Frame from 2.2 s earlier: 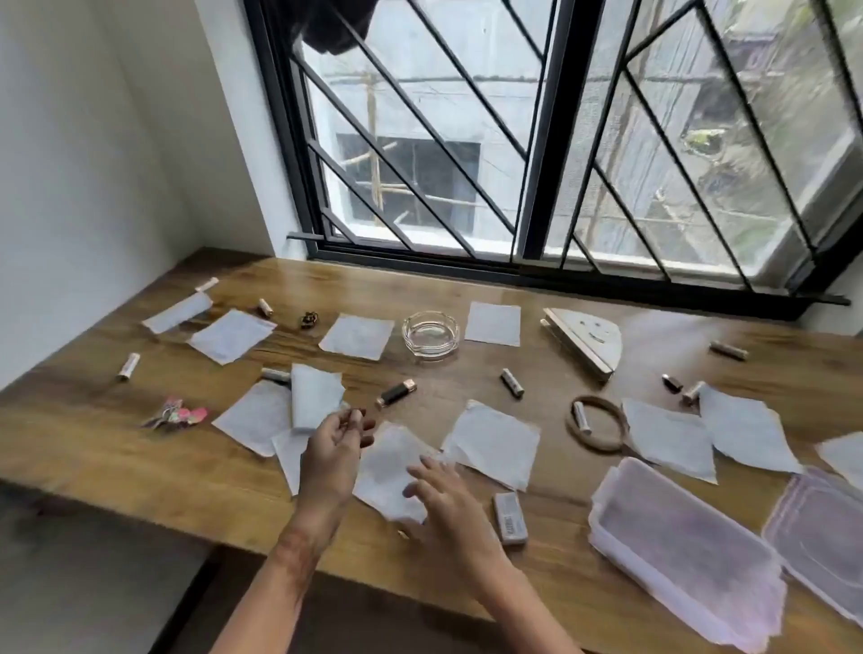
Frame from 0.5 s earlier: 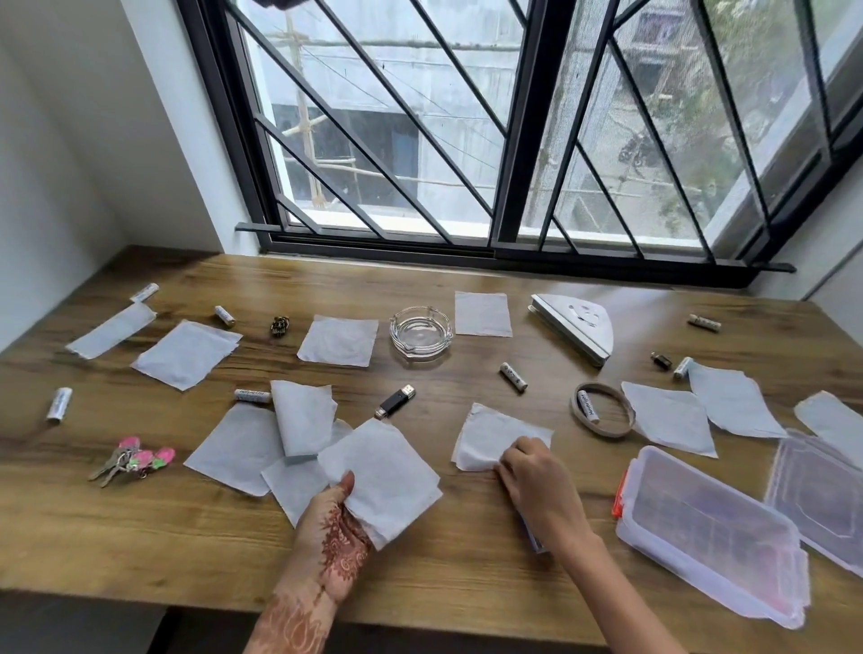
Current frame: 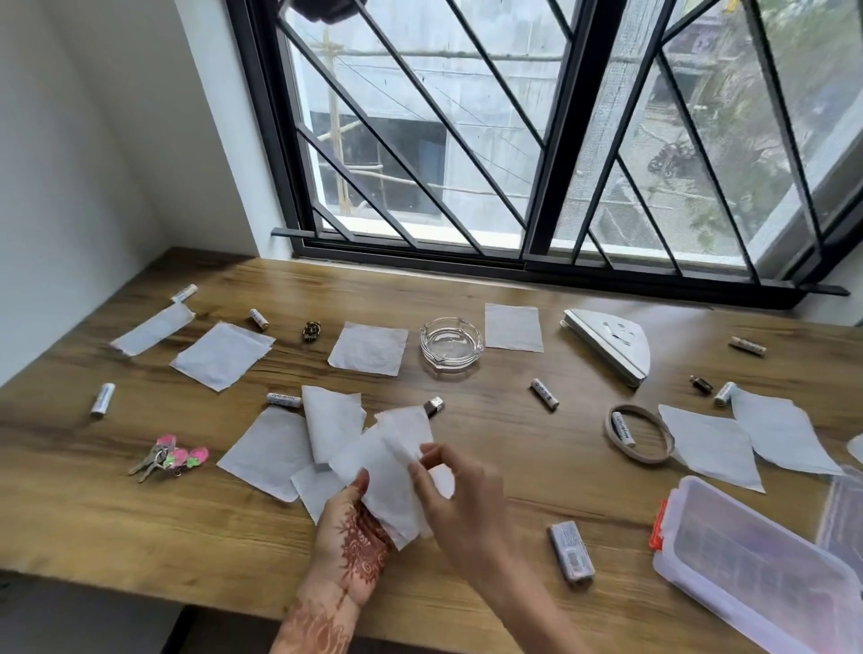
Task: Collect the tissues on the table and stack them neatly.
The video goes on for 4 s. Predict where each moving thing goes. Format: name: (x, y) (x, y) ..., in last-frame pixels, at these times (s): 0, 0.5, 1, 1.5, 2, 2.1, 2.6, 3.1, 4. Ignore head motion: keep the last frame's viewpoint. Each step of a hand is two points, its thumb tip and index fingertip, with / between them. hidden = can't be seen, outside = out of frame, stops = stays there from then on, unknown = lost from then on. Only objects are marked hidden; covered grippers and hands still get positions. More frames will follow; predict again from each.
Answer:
white tissue: (409, 458) (334, 470) (286, 421) hidden hidden hidden hidden hidden hidden
white tissue: (368, 348) (368, 348) (367, 351) (342, 358) (385, 358) (389, 356) (392, 358) hidden hidden
white tissue: (514, 328) (514, 328) (514, 328) (514, 328) (514, 328) (514, 328) (497, 317) (425, 367) (463, 386)
white tissue: (712, 446) (712, 446) (712, 446) (712, 446) (712, 446) (712, 446) (712, 446) (712, 446) (695, 435)
stack of white tissues: (384, 475) (331, 470) (281, 423) (334, 383) (383, 357) (387, 356) (391, 357) (420, 370) (454, 382)
left hand: (369, 463)/(406, 455) (325, 444)/(342, 450) (268, 413)/(286, 409) (325, 375)/(363, 373) (376, 349)/(391, 353) (377, 346)/(392, 350) (384, 347)/(396, 349) (394, 338)/(434, 347) (448, 370)/(459, 366)
right hand: (409, 459)/(411, 461) (349, 422)/(358, 421) (387, 372)/(390, 376) (350, 379)/(356, 383) (435, 322)/(438, 330) (478, 321)/(480, 322) (499, 321)/(499, 324) (423, 371)/(420, 374) (686, 466)/(683, 445)

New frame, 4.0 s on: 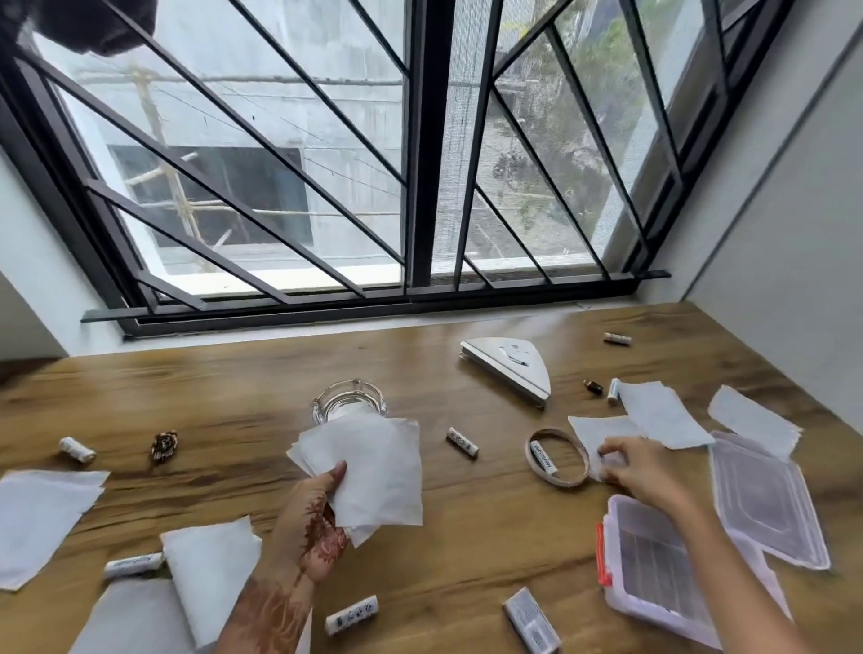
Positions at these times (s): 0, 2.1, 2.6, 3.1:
white tissue: (603, 440) (570, 450) hidden hidden
white tissue: (662, 413) (646, 403) (582, 425) (603, 434)
stack of white tissues: (364, 472) (566, 449) (594, 440) (625, 430)
left hand: (354, 459)/(366, 452) (546, 437)/(556, 425) unknown
right hand: (605, 477)/(596, 455) (653, 421)/(654, 428) (610, 429)/(599, 414) (664, 394)/(658, 394)

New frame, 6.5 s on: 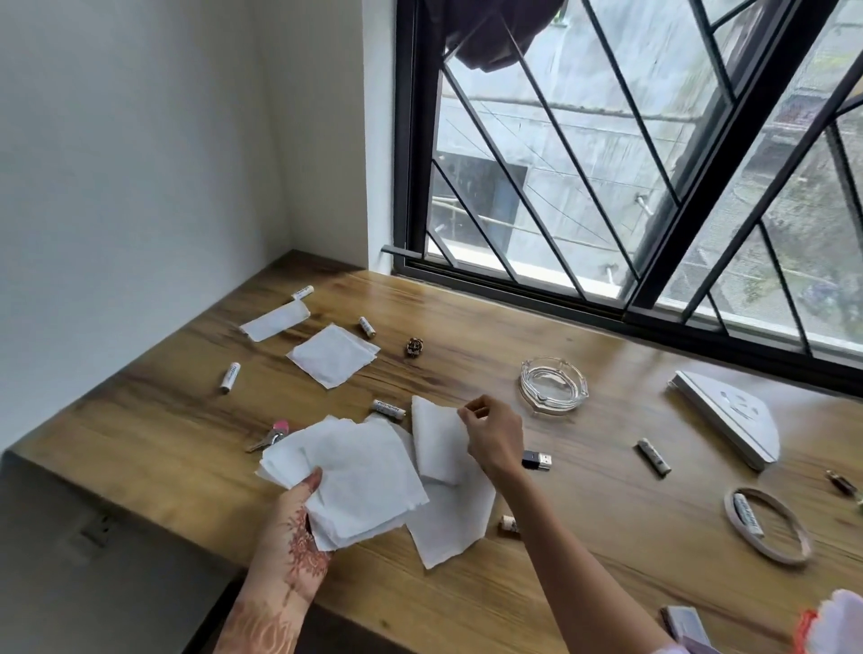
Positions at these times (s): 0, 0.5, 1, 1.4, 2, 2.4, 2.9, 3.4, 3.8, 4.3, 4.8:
white tissue: (440, 438) (397, 410) (382, 459) (391, 484) (387, 486) hidden hidden hidden hidden hidden hidden
white tissue: hidden (481, 439) (481, 439) (481, 439) (497, 399) (382, 473) (382, 482) (370, 486) (381, 496) hidden hidden
white tissue: (452, 515) (452, 515) (452, 515) (452, 515) (452, 515) (452, 515) (452, 515) (458, 501) (448, 408) (352, 510) (311, 514)
stack of white tissues: hidden hidden (379, 473) (386, 488) (383, 490) (377, 480) (377, 483) (365, 487) (378, 496) (353, 498) (327, 499)
right hand: (461, 408)/(462, 414) (390, 454)/(389, 441) (369, 501)/(377, 480) (500, 447)/(522, 462) (487, 397)/(499, 406) (403, 500)/(383, 493) (447, 469)/(456, 453) (475, 466)/(484, 474) (440, 400)/(451, 379) (369, 524)/(348, 514) (368, 478)/(358, 462)

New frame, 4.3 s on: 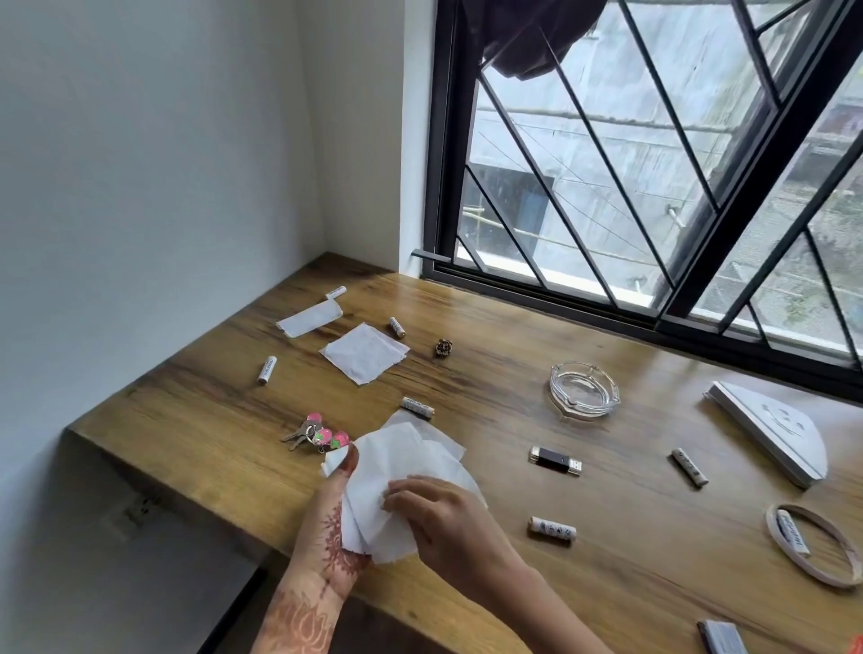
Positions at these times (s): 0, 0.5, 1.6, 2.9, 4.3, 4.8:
white tissue: (398, 485) (354, 489) (284, 475) hidden hidden hidden
white tissue: (429, 433) (429, 433) (343, 386) (247, 342) hidden hidden
white tissue: (364, 353) (364, 353) (364, 353) (368, 358) (266, 359) (263, 364)
stack of white tissues: (384, 488) (360, 488) (327, 482) (269, 375) (255, 351) (254, 356)
right hand: (401, 514)/(381, 503) (401, 468)/(391, 452) (366, 434)/(361, 426) (390, 347)/(390, 347) (336, 314)/(342, 318) (339, 314)/(343, 315)

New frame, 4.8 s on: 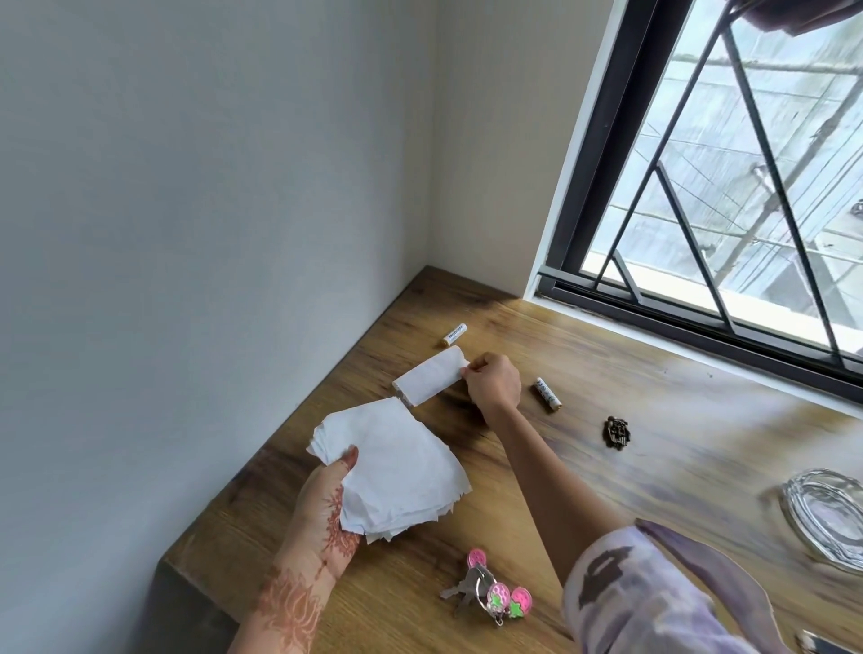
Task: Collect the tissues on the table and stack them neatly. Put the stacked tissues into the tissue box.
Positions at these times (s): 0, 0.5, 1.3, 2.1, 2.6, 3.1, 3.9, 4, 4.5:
narrow folded white tissue: (431, 376) (492, 360) (486, 498) outside hidden hidden hidden hidden hidden
stack of white tissues: (391, 467) (393, 464) (480, 497) outside outside outside outside outside outside
left hand: (365, 442)/(370, 451) (368, 443)/(376, 452) (445, 470)/(488, 478) outside outside outside outside outside outside
right hand: (465, 368)/(468, 368) (507, 345)/(509, 345) (456, 551)/(446, 517) outside outside outside outside outside outside

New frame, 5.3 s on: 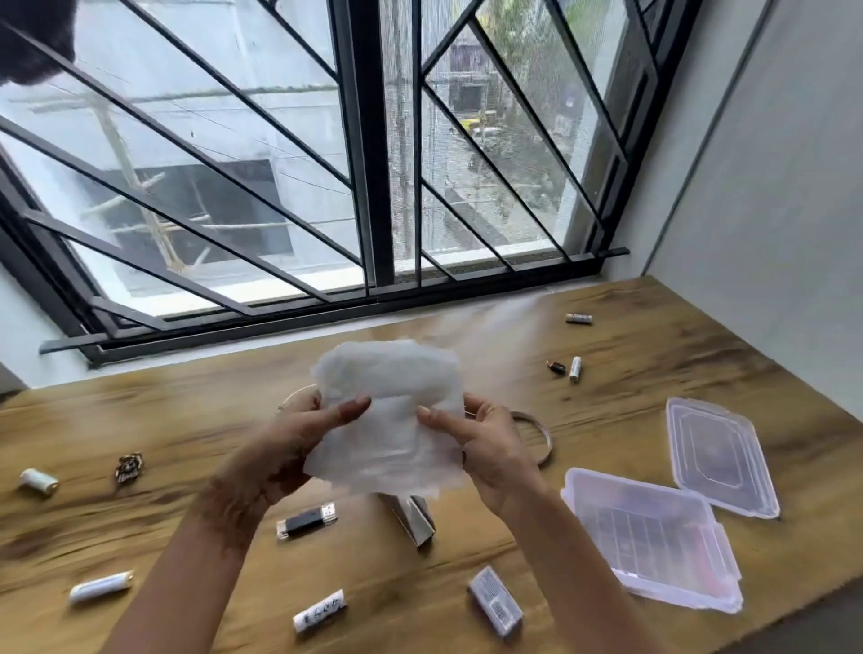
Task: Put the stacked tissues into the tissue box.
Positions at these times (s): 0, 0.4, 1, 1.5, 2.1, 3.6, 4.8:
stack of white tissues: (387, 417) (391, 373) (374, 447) (378, 451) (390, 455) (446, 378) (696, 263)
fan-shaped metal tissue holder: (411, 515) (411, 515) hidden hidden (418, 492) (435, 399) (705, 263)
left hand: (380, 401)/(391, 401) (376, 384)/(372, 368) (314, 408)/(358, 411) (327, 418)/(369, 414) (363, 427)/(377, 422) (427, 433)/(439, 378) (696, 297)/(712, 278)
right hand: (415, 416)/(414, 401) (415, 407)/(416, 415) (395, 481)/(381, 454) (410, 496)/(395, 478) (404, 502)/(402, 491) (435, 429)/(446, 404) (693, 293)/(695, 281)

